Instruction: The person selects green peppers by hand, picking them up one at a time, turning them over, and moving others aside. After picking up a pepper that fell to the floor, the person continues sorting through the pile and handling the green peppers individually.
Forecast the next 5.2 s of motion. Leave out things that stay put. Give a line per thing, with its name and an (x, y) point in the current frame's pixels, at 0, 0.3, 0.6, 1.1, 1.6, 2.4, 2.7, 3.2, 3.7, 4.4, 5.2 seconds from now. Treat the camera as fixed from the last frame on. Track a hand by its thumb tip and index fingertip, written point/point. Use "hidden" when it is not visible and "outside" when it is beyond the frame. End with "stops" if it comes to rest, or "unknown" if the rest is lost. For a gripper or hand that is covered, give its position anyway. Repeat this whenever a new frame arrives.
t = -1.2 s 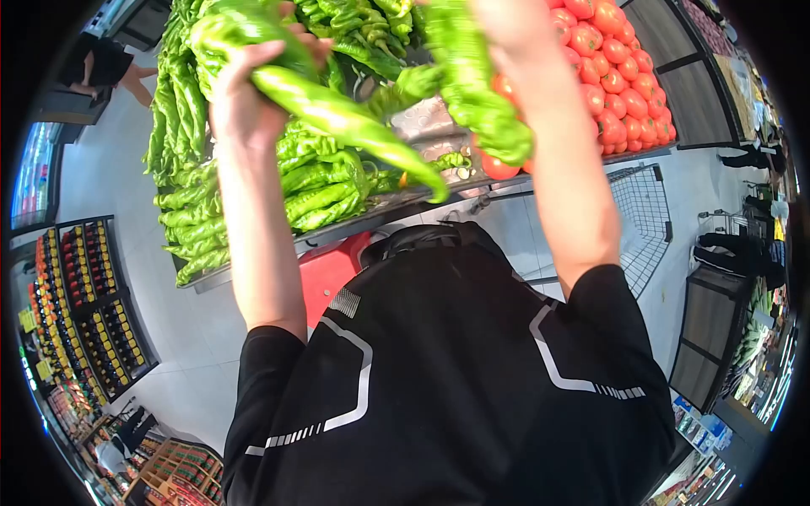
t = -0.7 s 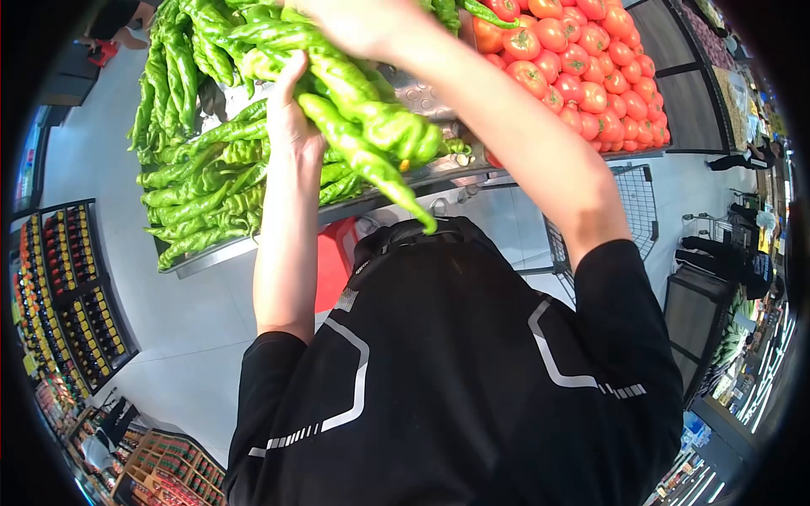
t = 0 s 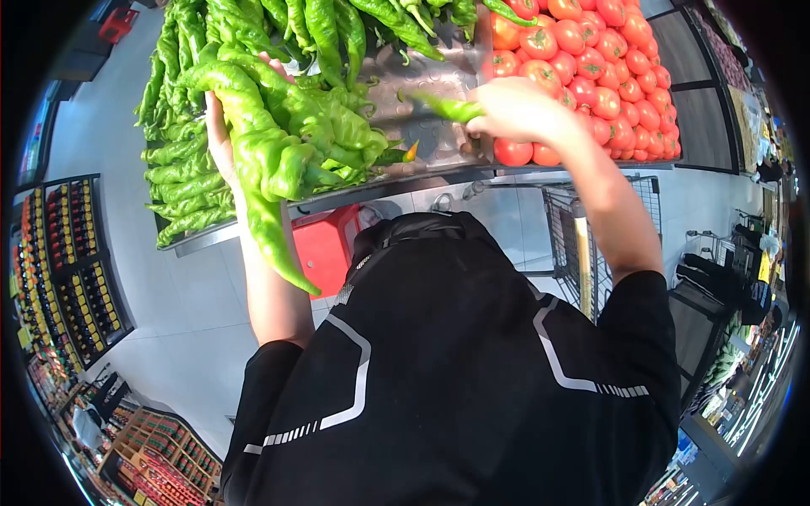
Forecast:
bunch of long green peppers: (272, 152) (282, 140) (290, 137) (297, 157) (312, 147) (368, 122) (391, 112) (323, 134) (355, 127) (370, 126) (285, 137)
thick wrinkled green pepper: (256, 129) (274, 110) (287, 110) (289, 130) (306, 124) (383, 100) (417, 100) (338, 119) (380, 113) (402, 123) (294, 122)
slender curved green pepper: (456, 110) (468, 67) (425, 97) (425, 97) (425, 97) (425, 97) (425, 97) (443, 102) (463, 86) stops
left hand: (197, 104)/(250, 55) (216, 86)/(265, 50) (224, 86)/(280, 45) (223, 103)/(287, 58) (249, 83)/(297, 56) (337, 57)/(363, 45) (384, 59)/(395, 51) (282, 92)/(305, 71) (342, 75)/(350, 64) (390, 98)/(375, 73) (256, 104)/(264, 79)
right hand: (479, 129)/(481, 114) (466, 90)/(487, 61) (450, 100)/(451, 86) (466, 153)/(463, 148) (468, 144)/(460, 136) (551, 240)/(560, 227) (511, 113)/(499, 108) (436, 88)/(460, 59) (422, 83)/(424, 66) (385, 123)/(410, 90) (463, 115)/(473, 119)

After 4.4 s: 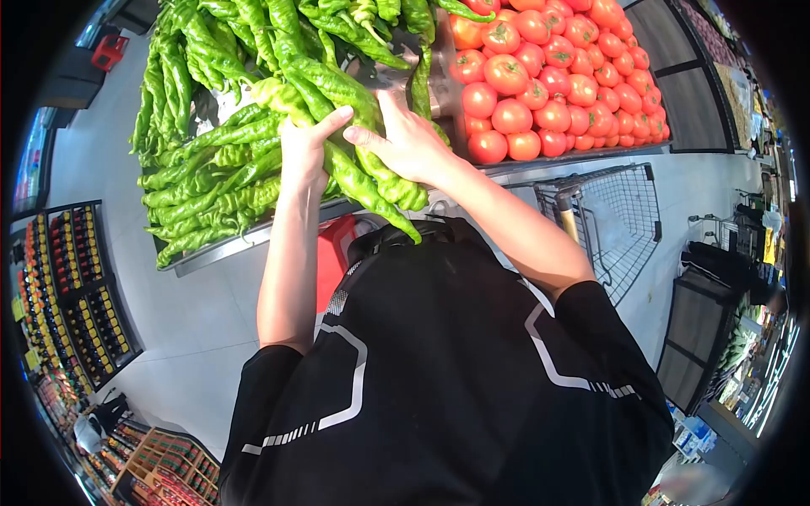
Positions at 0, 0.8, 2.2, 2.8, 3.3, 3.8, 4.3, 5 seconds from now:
bunch of long green peppers: (335, 139) (258, 157) (300, 138) (248, 150) (261, 157) (229, 157) (163, 172) (220, 119)
thick wrinkled green pepper: (364, 133) (264, 142) (336, 129) (421, 90) (404, 114) (404, 114) hidden hidden
long thin green pepper: hidden (427, 119) hidden (369, 125) stops
smooth glossy green pepper: hidden hidden (281, 78) (223, 81) (235, 85) (432, 91) (392, 87) (414, 102)
left hand: (350, 110)/(335, 88) (228, 129)/(236, 105) (319, 113)/(299, 79) (271, 121)/(250, 92) (286, 131)/(271, 93) (231, 122)/(224, 85) (130, 149)/(132, 110) (197, 87)/(212, 46)
right hand: (346, 134)/(372, 100) (429, 119)/(442, 121) (333, 126)/(340, 84) (407, 96)/(434, 79) (384, 103)/(392, 84) (452, 121)/(449, 121) (379, 123)/(404, 112) (433, 91)/(435, 70)

